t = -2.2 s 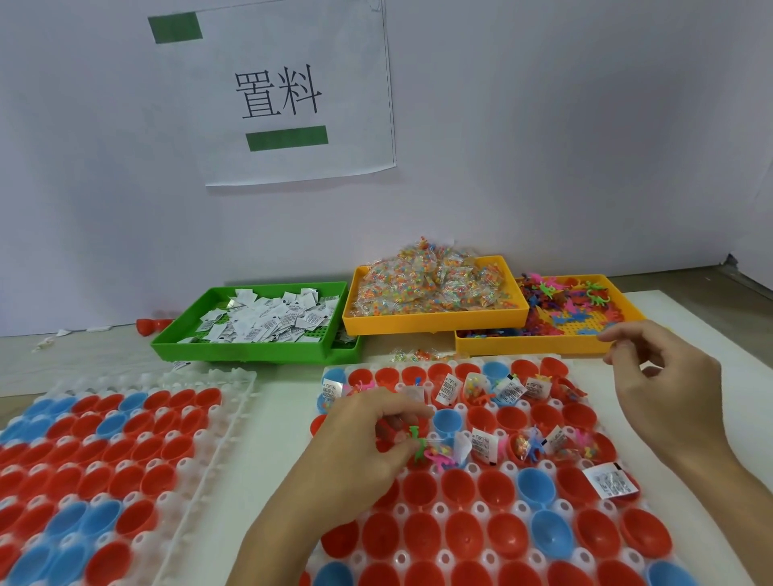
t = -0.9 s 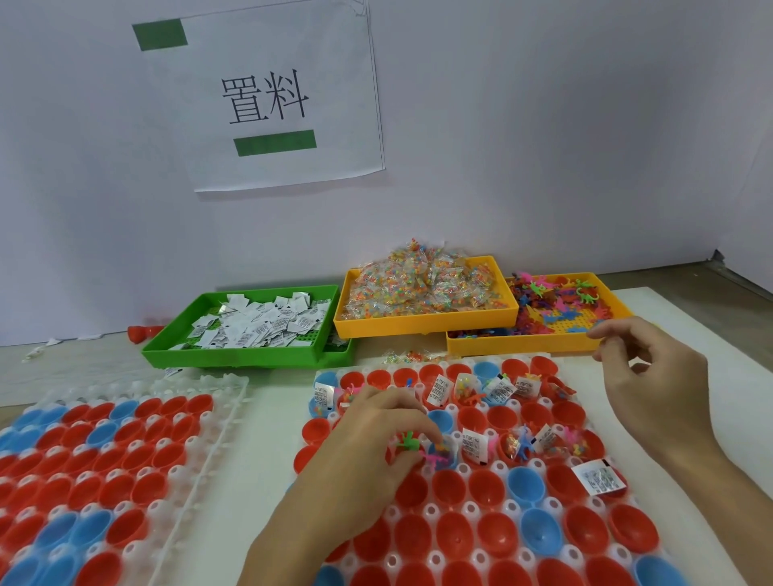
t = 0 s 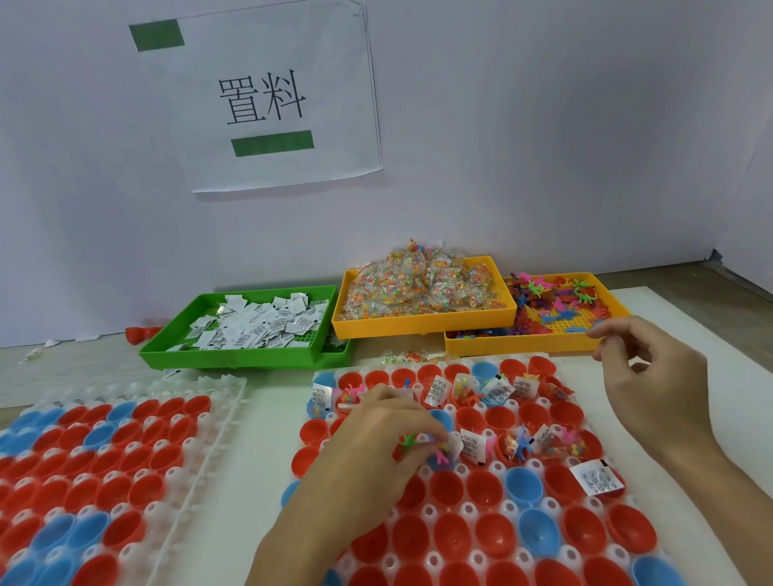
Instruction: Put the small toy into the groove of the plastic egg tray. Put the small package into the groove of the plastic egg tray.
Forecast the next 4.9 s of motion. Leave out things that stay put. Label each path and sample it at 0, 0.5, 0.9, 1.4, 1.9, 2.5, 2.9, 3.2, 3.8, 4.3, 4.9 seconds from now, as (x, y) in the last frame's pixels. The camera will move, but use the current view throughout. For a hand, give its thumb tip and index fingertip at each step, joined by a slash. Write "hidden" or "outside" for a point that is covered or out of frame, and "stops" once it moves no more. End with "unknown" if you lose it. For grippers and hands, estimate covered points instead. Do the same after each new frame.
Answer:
clear packet of colorful beads: hidden hidden hidden hidden hidden (400, 267) (375, 328) (369, 383) (409, 406) (398, 437) (401, 450)
left hand: (448, 442)/(464, 434) (451, 429)/(464, 429) (439, 421)/(455, 435) (452, 432)/(463, 425) (385, 297)/(393, 294) (392, 260)/(397, 268) (368, 313)/(375, 322) (393, 374)/(393, 374) (421, 410)/(410, 401) (401, 424)/(405, 413) (401, 435)/(408, 421)
right hand: (607, 334)/(587, 332) (608, 334)/(587, 333) (609, 334)/(587, 332) (607, 333)/(587, 331) (621, 333)/(600, 330) (628, 335)/(606, 333) (617, 332)/(595, 330) (554, 321)/(530, 327) (410, 408)/(401, 400) (416, 431)/(394, 444) (403, 437)/(395, 450)

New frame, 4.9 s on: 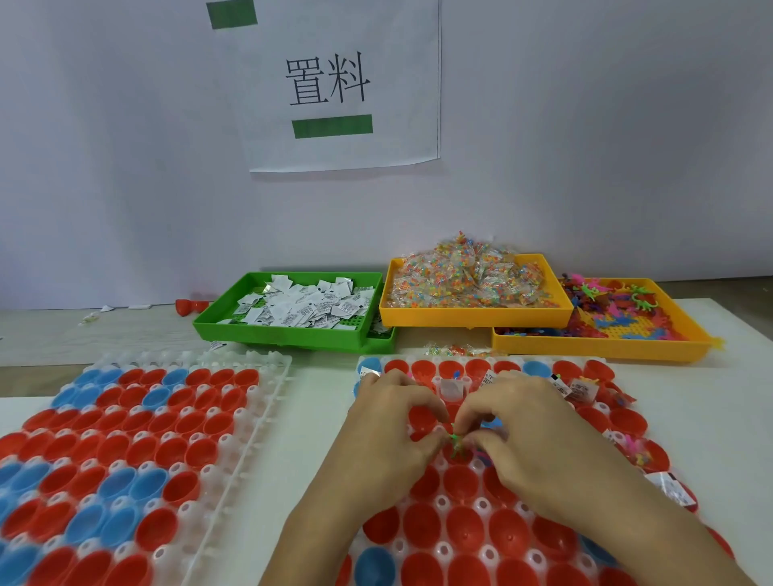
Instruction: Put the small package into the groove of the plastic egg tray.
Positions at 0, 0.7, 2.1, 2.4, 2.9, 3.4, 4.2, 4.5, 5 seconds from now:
small white printed packet: hidden hidden hidden (349, 287) (382, 328) (440, 400) (456, 443) (455, 443) (449, 444)
left hand: (453, 426)/(461, 413) (467, 437)/(463, 425) (358, 305)/(346, 315) (357, 290)/(350, 305) (433, 360)/(448, 353) (460, 402)/(455, 382) (443, 434)/(452, 433) (438, 438)/(449, 441) (444, 445)/(451, 444)
right hand: (456, 427)/(449, 440) (450, 418)/(435, 423) (574, 371)/(563, 362) (569, 375)/(558, 364) (514, 398)/(499, 391) (441, 387)/(435, 399) (444, 423)/(439, 433) (447, 427)/(440, 436) (434, 424)/(428, 425)

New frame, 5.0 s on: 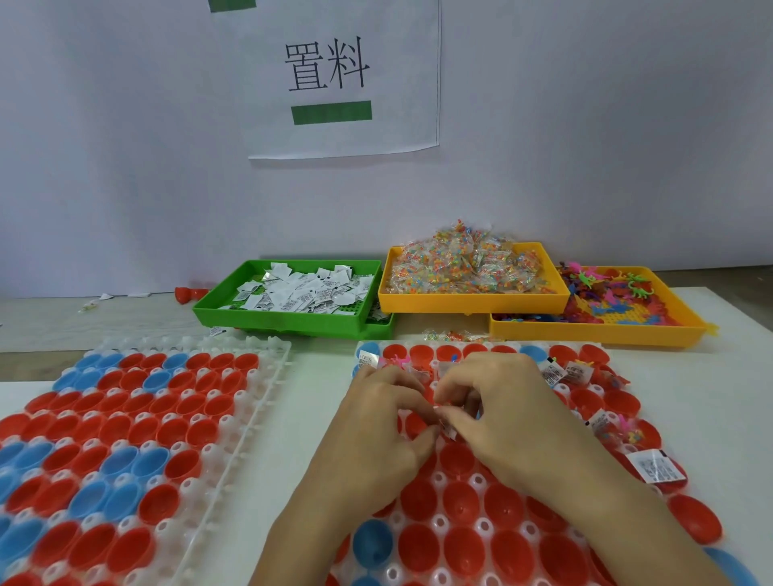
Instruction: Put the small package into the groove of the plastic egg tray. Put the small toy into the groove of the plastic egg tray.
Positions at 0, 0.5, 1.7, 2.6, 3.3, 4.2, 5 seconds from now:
blue long-necked toy figure: hidden hidden hidden hidden (420, 394) (418, 413) (422, 412)
left hand: (441, 424)/(448, 423) (426, 411)/(439, 406) (330, 369)/(348, 357) (326, 372)/(346, 362) (336, 375)/(358, 362) stops
right hand: (431, 404)/(425, 405) (430, 418)/(430, 417) (638, 304)/(622, 303) (609, 274)/(607, 280) (416, 387)/(417, 392) (405, 401)/(408, 398) (497, 263)/(485, 262)

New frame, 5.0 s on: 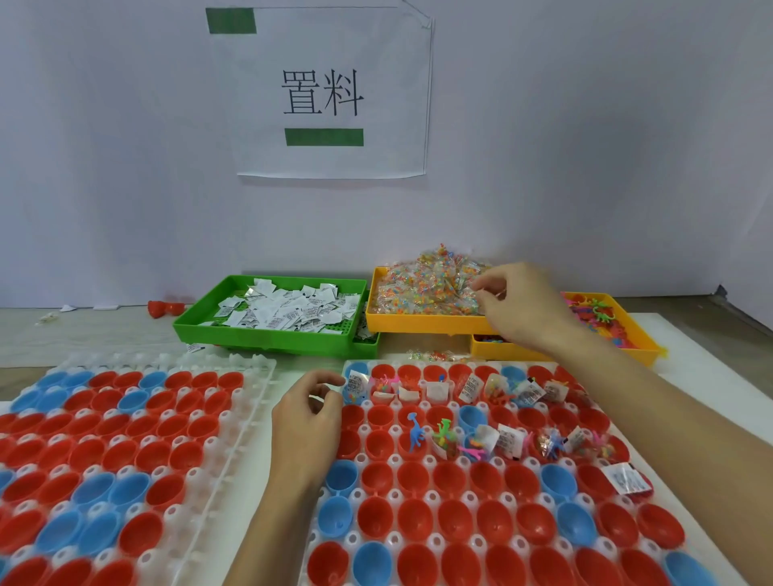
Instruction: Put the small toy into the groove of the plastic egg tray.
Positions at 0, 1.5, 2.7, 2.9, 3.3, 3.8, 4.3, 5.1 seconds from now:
clear packet of colorful beads: (472, 291) (483, 289) (380, 386) (367, 380) (389, 387) (412, 437) (417, 443) (410, 442)
left hand: (329, 390)/(350, 380) (329, 391)/(351, 381) (376, 379)/(379, 373) (379, 382)/(374, 376) (384, 386)/(376, 379) (312, 365)/(319, 365) (307, 369)/(315, 363) (310, 384)/(329, 375)
right hand: (481, 288)/(469, 287) (492, 269)/(486, 271) (380, 368)/(374, 367) (367, 370)/(363, 369) (389, 379)/(381, 382) (398, 426)/(395, 429) (407, 432)/(396, 432) (340, 311)/(338, 303)

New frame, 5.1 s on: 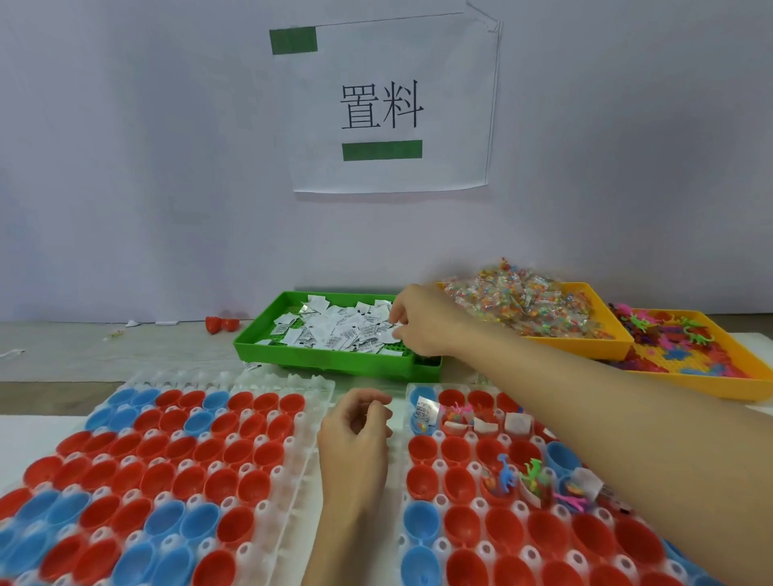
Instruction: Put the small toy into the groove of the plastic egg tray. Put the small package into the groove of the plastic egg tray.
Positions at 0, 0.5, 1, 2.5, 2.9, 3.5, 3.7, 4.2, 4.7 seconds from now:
small white printed packet: (391, 329) (398, 294) (511, 437) (501, 479) (498, 474) (500, 486) (503, 476) stops
right hand: (400, 330)/(396, 321) (413, 296)/(410, 303) (515, 416)/(505, 429) (480, 460)/(484, 457) (483, 452)/(479, 452) (492, 459)/(485, 459) (470, 433)/(475, 438) (746, 350)/(733, 337) (669, 357)/(661, 354)

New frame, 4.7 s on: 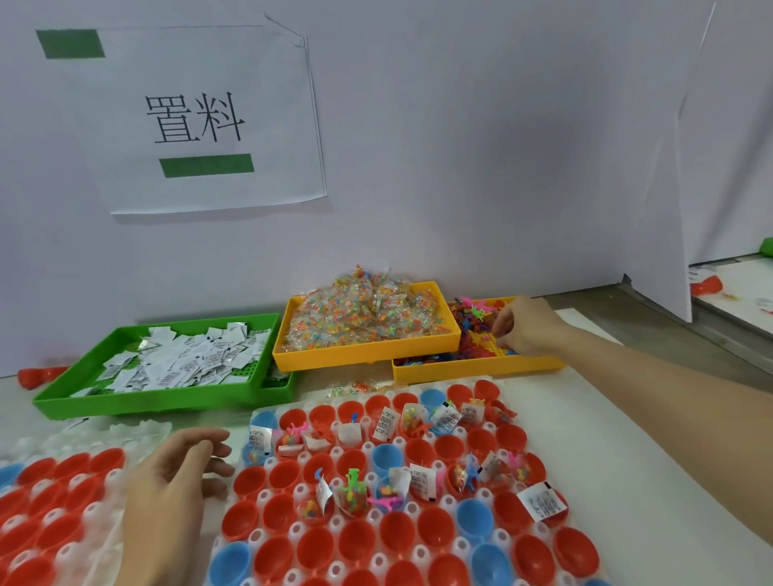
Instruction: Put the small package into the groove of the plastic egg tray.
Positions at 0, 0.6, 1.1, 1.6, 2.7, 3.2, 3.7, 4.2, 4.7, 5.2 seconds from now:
blue plastic toy figure: hidden (446, 336) (291, 487) (281, 509) (287, 501) stops
clear packet of colorful beads: hidden hidden hidden hidden (365, 330) (365, 312) (224, 425) (231, 434) (264, 504) (274, 510)
left hand: (208, 445)/(232, 438) (213, 441)/(237, 435) (229, 441)/(248, 428) (224, 443)/(239, 429) (222, 441)/(239, 431) (220, 444)/(235, 430) (220, 418)/(228, 413) (227, 439)/(225, 424) (205, 433)/(205, 413) (187, 434)/(198, 417)
right hand: (500, 341)/(495, 338) (456, 315)/(455, 326) (269, 462)/(279, 471) (252, 492)/(263, 496) (361, 332)/(372, 335) (365, 300)/(360, 305) (218, 413)/(208, 420) (226, 408)/(225, 417) (261, 483)/(248, 491) (273, 486)/(257, 510)

